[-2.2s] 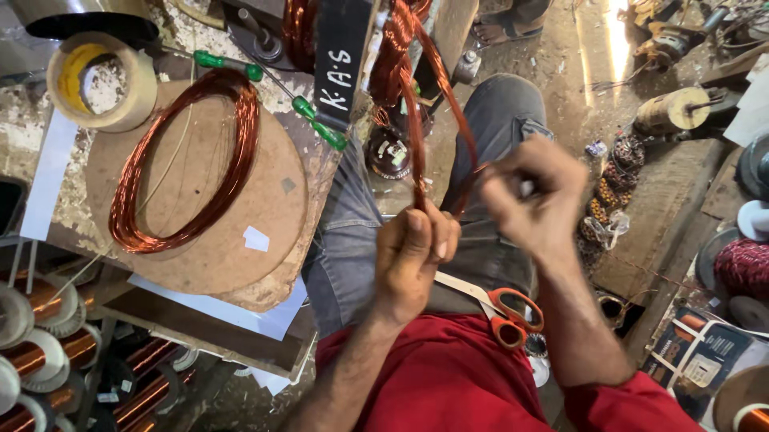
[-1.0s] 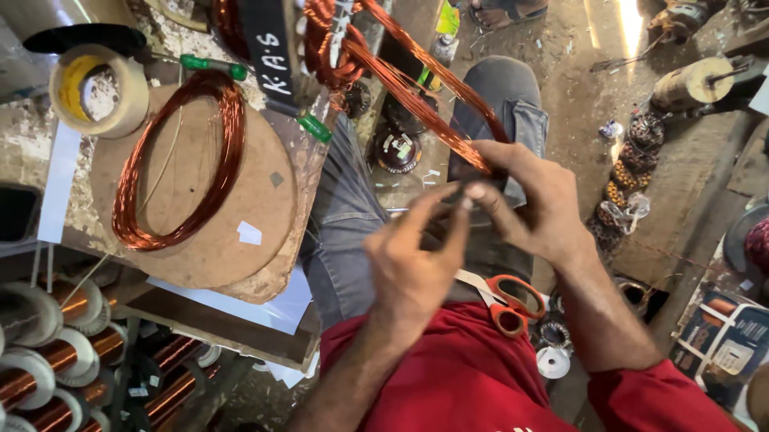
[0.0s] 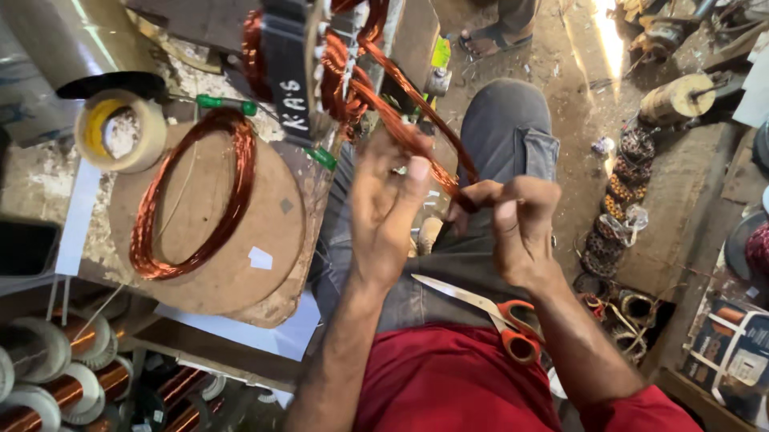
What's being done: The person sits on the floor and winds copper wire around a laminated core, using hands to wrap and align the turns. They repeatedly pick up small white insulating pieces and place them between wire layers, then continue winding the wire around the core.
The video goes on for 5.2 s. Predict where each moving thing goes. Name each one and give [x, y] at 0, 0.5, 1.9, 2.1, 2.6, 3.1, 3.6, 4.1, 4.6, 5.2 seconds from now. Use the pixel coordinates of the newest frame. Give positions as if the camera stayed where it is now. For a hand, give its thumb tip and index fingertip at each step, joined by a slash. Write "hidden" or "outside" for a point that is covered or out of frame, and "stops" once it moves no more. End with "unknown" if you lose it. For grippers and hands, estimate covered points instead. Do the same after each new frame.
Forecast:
copper wire coil loop: [415, 132] [407, 134] [490, 83] [450, 13] [465, 54] [390, 89] [394, 86] [392, 80] [385, 50] [382, 74]
left hand: [411, 165]/[401, 138] [370, 212]/[380, 205] [371, 56]/outside [380, 57]/outside [292, 82]/[304, 59] [259, 86]/[269, 68] [264, 82]/[273, 65] [269, 68]/[289, 57] [265, 64]/[284, 60] [317, 40]/outside
right hand: [498, 200]/[491, 193] [442, 229]/[462, 176] [581, 114]/[555, 31] [440, 65]/outside [395, 134]/[380, 97] [379, 123]/[370, 94] [399, 119]/[383, 90] [383, 115]/[393, 101] [379, 79]/[417, 48] [391, 50]/[386, 21]

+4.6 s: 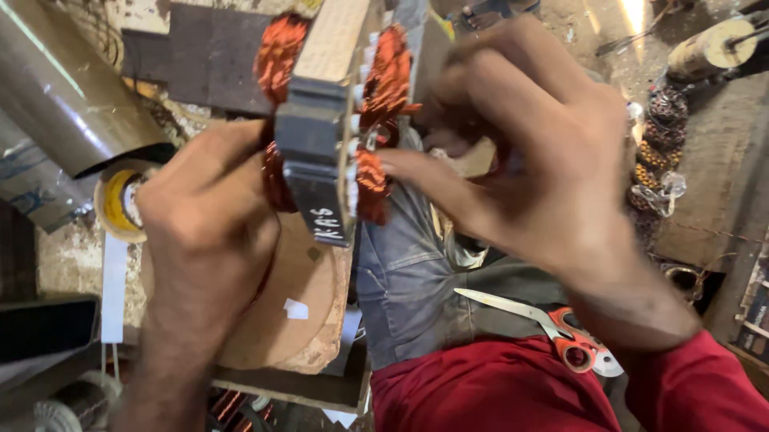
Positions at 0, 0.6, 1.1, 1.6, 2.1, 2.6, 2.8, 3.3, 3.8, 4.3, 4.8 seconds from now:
copper wire coil loop: [402, 126] [404, 158] [419, 165] [430, 183] [439, 165] [436, 173] [439, 169] [463, 150] [419, 167] [453, 161] [443, 94]
left hand: [267, 157]/[288, 151] [323, 125]/[300, 76] [339, 121]/[325, 90] [314, 116]/[295, 93] [323, 136]/[318, 103] [290, 132]/[303, 113] [282, 124]/[311, 124] [334, 170]/[330, 124] [340, 174]/[335, 119] [342, 184]/[317, 94] [331, 145]/[346, 126]
right hand: [401, 162]/[443, 125] [411, 127]/[405, 105] [426, 110]/[424, 90] [409, 98]/[428, 78] [385, 131]/[422, 29] [433, 262]/[463, 229] [496, 266]/[490, 207] [610, 136]/[492, 82] [437, 236]/[448, 206] [533, 222]/[486, 135] [424, 146]/[458, 83]

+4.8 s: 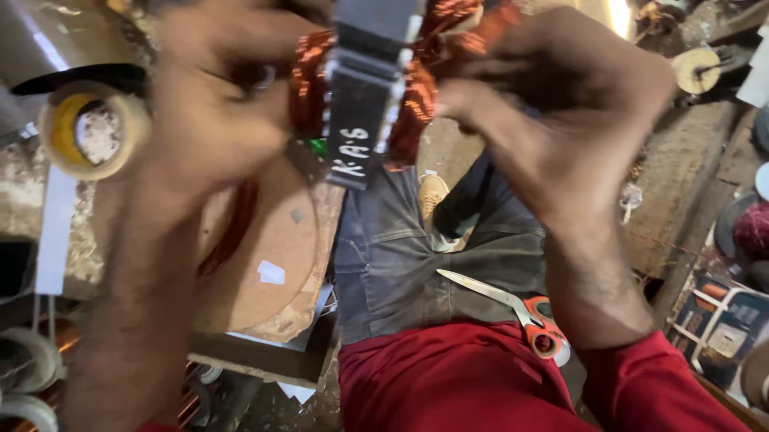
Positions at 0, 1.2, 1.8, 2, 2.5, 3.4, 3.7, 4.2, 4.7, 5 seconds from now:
copper wire coil loop: [469, 36] [399, 79] [392, 77] [381, 71] [387, 90] [392, 78] stops
small white insulating paper piece: [270, 272] [270, 272] [270, 272] [270, 272] [270, 272] [295, 272] [368, 258] [413, 265] [468, 297] [484, 305]
left hand: [333, 87]/[354, 66] [313, 117]/[314, 76] [308, 87]/[294, 36] [271, 88]/[298, 58] [270, 85]/[275, 95] [244, 287]/[218, 277] [357, 275]/[339, 248] [406, 266]/[410, 260] [476, 300]/[479, 293] [499, 315]/[507, 316]
right hand: [440, 95]/[482, 29] [397, 116]/[410, 90] [406, 120]/[413, 96] [400, 121]/[398, 96] [418, 129]/[388, 107] [324, 272]/[298, 274] [379, 262]/[374, 248] [446, 274]/[444, 260] [518, 302]/[520, 295] [521, 312]/[525, 310]

